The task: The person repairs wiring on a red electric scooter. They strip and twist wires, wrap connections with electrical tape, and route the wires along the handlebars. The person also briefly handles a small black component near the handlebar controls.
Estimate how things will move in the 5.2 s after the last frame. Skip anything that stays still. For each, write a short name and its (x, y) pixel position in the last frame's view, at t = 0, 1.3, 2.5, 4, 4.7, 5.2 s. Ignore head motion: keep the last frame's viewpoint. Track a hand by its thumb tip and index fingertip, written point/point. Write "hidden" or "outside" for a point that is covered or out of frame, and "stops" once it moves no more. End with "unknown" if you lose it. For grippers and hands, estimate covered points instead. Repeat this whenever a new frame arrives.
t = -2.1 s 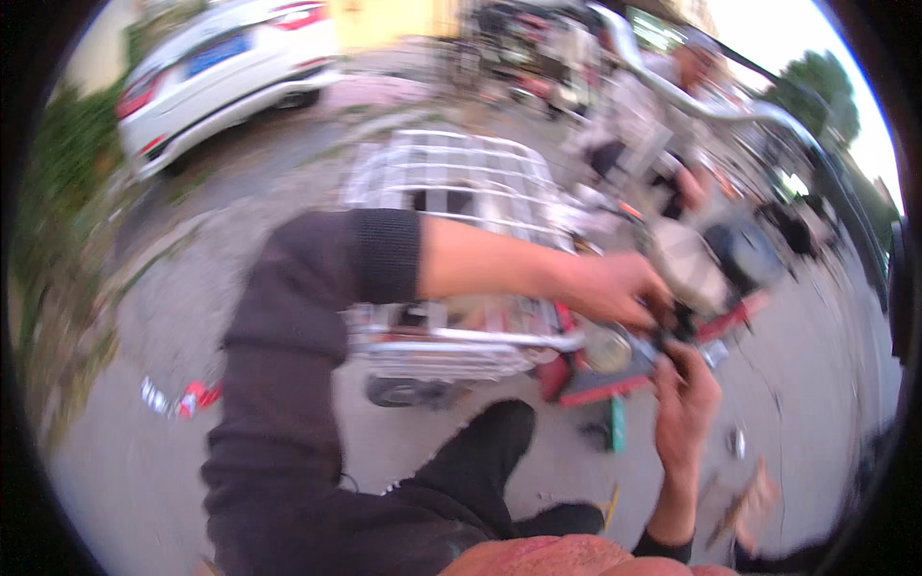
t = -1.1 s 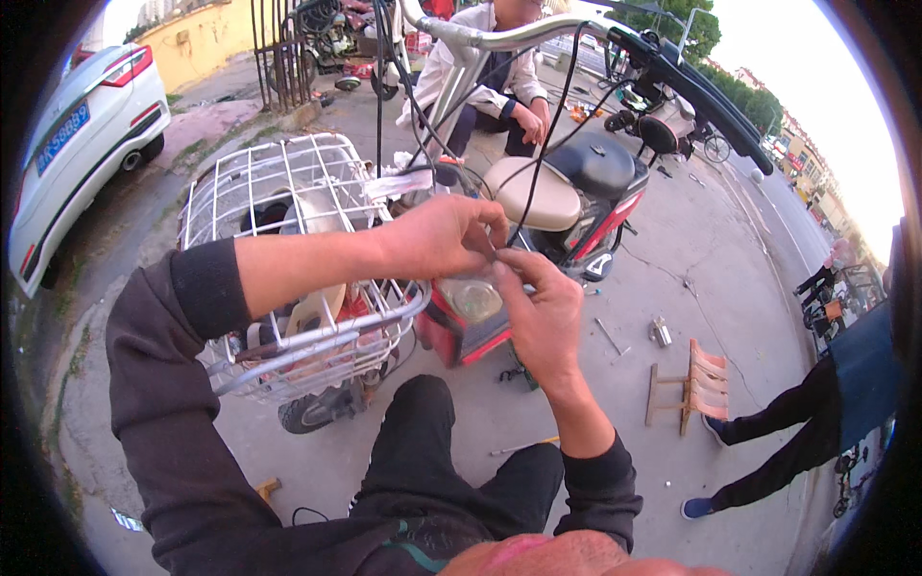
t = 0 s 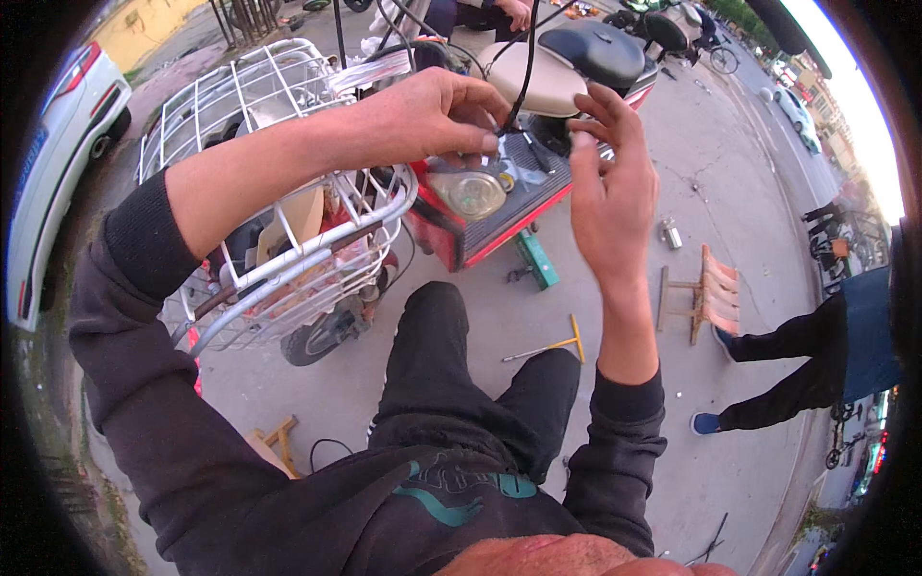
black brake cable: (519, 104) (505, 102) (517, 84) (468, 81) (403, 30) (365, 4)
round scooter headlight unit: (470, 190) (470, 190) (470, 190) (470, 190) (465, 184) (557, 199)
left hand: (494, 146)/(502, 131) (494, 138)/(497, 135) (490, 149)/(517, 109) (467, 59)/(461, 72) (421, 75)/(415, 77) (399, 100)/(385, 108)
right hand: (576, 135)/(575, 98) (512, 141)/(510, 155) (507, 141)/(508, 125) (602, 121)/(586, 130) (496, 161)/(472, 168) (580, 216)/(545, 206)

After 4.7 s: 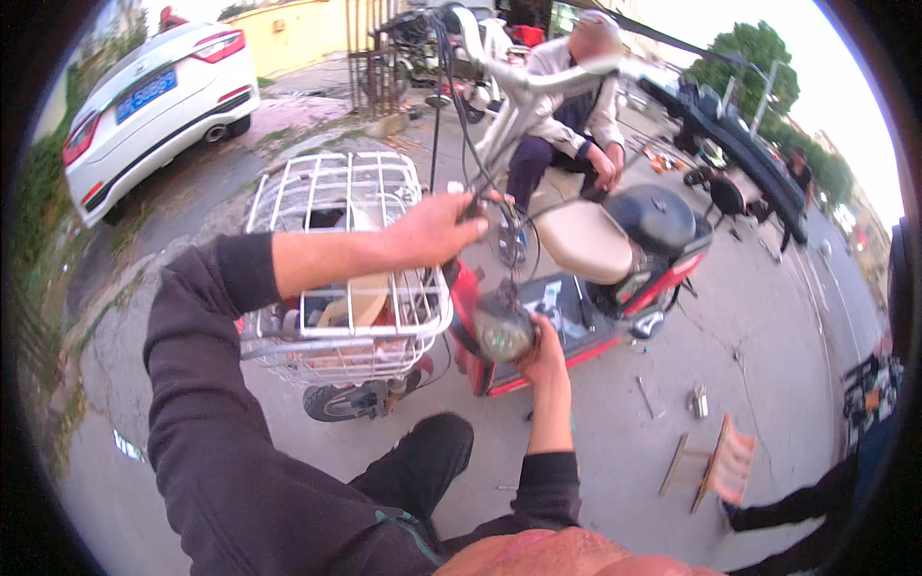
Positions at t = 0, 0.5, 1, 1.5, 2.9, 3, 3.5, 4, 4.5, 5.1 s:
black brake cable: (475, 194) (449, 169) (429, 152) stops
round scooter headlight unit: (503, 327) (547, 367) (316, 283) (322, 297) (374, 151) (370, 179) (364, 199) (376, 195) (338, 197) (351, 220)
left hand: (486, 229)/(483, 228) (464, 245)/(454, 246) (329, 168)/(338, 192) (295, 229)/(339, 266) (363, 193)/(375, 199) (358, 193)/(386, 240) (363, 179)/(406, 275) (362, 217)/(390, 256) (318, 197)/(357, 178) (358, 203)/(386, 178)
right hand: (538, 313)/(518, 313) (577, 378)/(556, 364) (319, 272)/(358, 289) (360, 397)/(415, 390) (543, 287)/(517, 342) (548, 250)/(523, 313) (568, 284)/(611, 273) (538, 310)/(551, 345) (344, 323)/(393, 311) (541, 386)/(568, 383)

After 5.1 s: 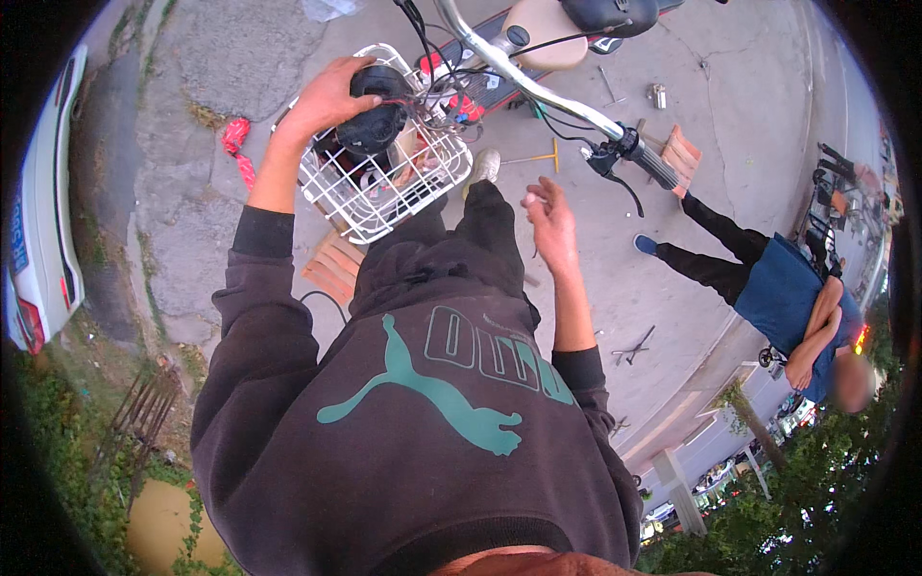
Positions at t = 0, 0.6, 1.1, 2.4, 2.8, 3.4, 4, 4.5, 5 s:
black brake cable: (429, 65) (472, 111) (472, 115) (497, 163) (501, 195) (499, 141) (572, 65) (609, 69) (616, 88)
round scooter headlight unit: (372, 109) (373, 99) (387, 95) stops
scooter handlebar with brake levers: (497, 58) (497, 58) (497, 58) (497, 58) (497, 58) (499, 61) (561, 11) outside outside
left hand: (371, 99)/(370, 55) (377, 102)/(376, 56) (428, 124)/(444, 76) (443, 144)/(472, 118) (493, 201)/(515, 182) (511, 170)/(533, 154) (568, 119)/(586, 120) (594, 120)/(610, 106) (603, 125)/(617, 115)
right hand: (528, 195)/(540, 176) (503, 131)/(495, 113) (496, 113)/(487, 100) (542, 195)/(531, 182) (500, 224)/(507, 196) (617, 163)/(653, 146) (652, 176)/(664, 152) (660, 172)/(671, 143) (610, 126)/(623, 140)

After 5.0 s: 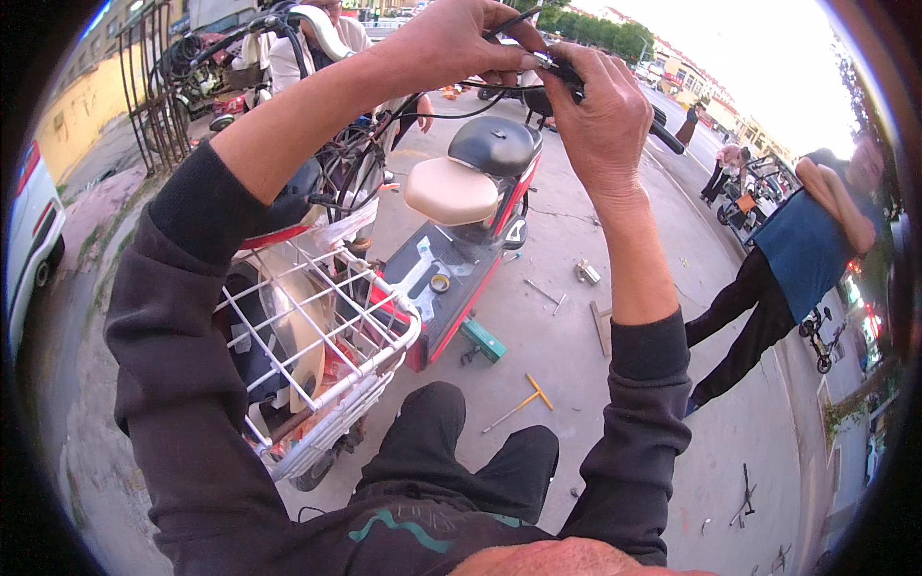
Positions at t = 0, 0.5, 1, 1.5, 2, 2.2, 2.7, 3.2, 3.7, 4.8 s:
black brake cable: (507, 23) (505, 26) (496, 29) (496, 30) (493, 31) (490, 31) (497, 29) (492, 31) (497, 30) (560, 72)
scooter handlebar with brake levers: (432, 60) (430, 61) (427, 66) (422, 65) (423, 66) (422, 66) (418, 63) (417, 65) (415, 63) (404, 62)
left hand: (530, 58)/(534, 54) (530, 57)/(533, 55) (532, 54)/(535, 52) (532, 55)/(536, 53) (524, 53)/(526, 48) (528, 54)/(528, 49) (528, 53)/(528, 48) (525, 53)/(528, 48) (527, 55)/(525, 48) (567, 97)/(573, 69)
right hand: (540, 71)/(557, 51) (540, 65)/(553, 50) (538, 66)/(553, 49) (539, 67)/(553, 48) (536, 68)/(554, 47) (537, 68)/(553, 48) (537, 66)/(553, 46) (538, 67)/(554, 48) (536, 75)/(558, 47) (563, 103)/(601, 64)

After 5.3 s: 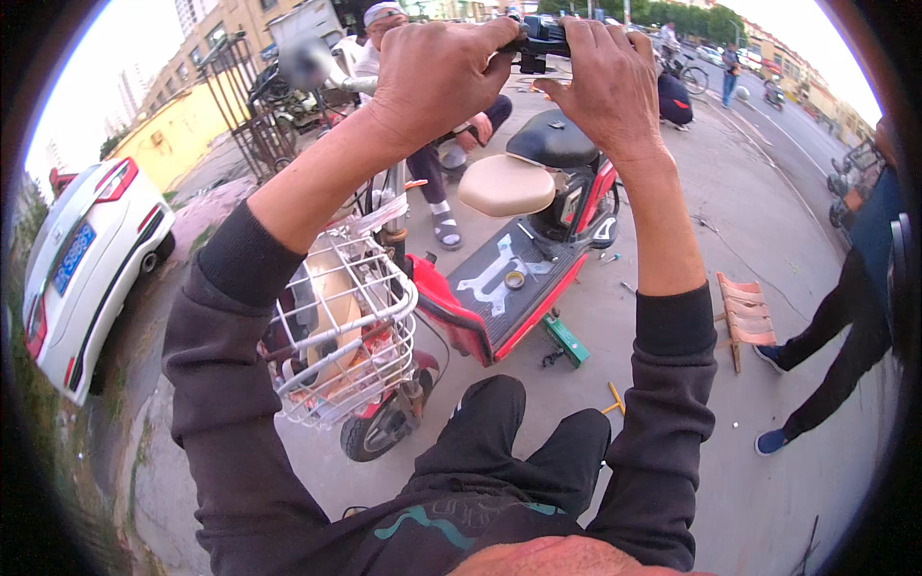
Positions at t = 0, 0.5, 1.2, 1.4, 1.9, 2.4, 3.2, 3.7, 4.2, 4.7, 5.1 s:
black brake cable: (507, 48) (496, 45) (500, 39) (491, 31) (474, 32) (500, 46) (495, 44) (502, 40) stops
scooter handlebar with brake levers: (425, 69) (426, 67) (420, 65) (417, 63) (425, 60) (433, 60) (435, 57) (435, 54) (434, 51) (425, 61) (432, 58)
left hand: (506, 54)/(509, 35) (515, 61)/(502, 45) (512, 38)/(525, 60) (487, 27)/(496, 38) (478, 25)/(479, 17) (497, 57)/(506, 34) (491, 41)/(491, 29) (500, 31)/(506, 27) (490, 30)/(487, 35) (504, 34)/(498, 32) (491, 39)/(475, 19)
right hand: (545, 76)/(562, 21) (540, 75)/(559, 20) (539, 78)/(565, 22) (534, 76)/(560, 18) (532, 76)/(558, 19) (535, 71)/(556, 19) (539, 75)/(566, 35) (539, 70)/(561, 26) (532, 50)/(533, 27) (519, 48)/(519, 18) (530, 31)/(515, 12)

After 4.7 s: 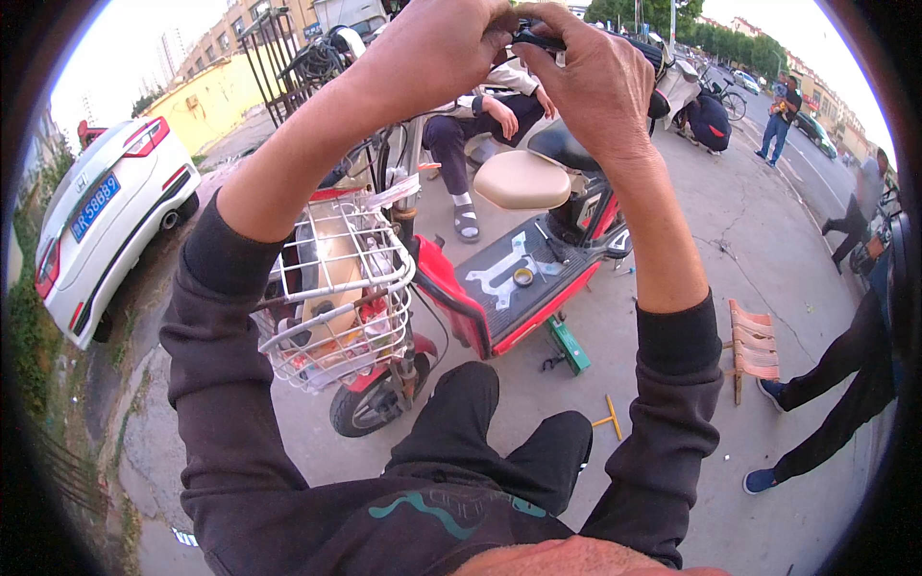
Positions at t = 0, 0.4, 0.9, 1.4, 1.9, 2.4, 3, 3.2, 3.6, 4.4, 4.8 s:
black brake cable: (511, 32) (510, 30) (507, 37) (506, 36) (503, 34) (497, 32) (506, 36) (510, 39) (507, 38) (489, 29) (490, 30)
left hand: (512, 29)/(509, 27) (502, 33)/(489, 14) (496, 36)/(487, 35) (497, 35)/(484, 41) (492, 29)/(482, 28) (489, 31)/(501, 15) (493, 39)/(494, 26) (498, 42)/(486, 38) (501, 60)/(489, 52) (490, 37)/(475, 32) (494, 37)/(472, 41)
right hand: (528, 43)/(530, 15) (537, 27)/(526, 9) (533, 27)/(533, 23) (527, 34)/(519, 21) (531, 33)/(527, 18) (529, 30)/(521, 23) (528, 40)/(517, 25) (531, 42)/(518, 27) (534, 48)/(520, 28) (547, 50)/(577, 22) (564, 41)/(563, 11)

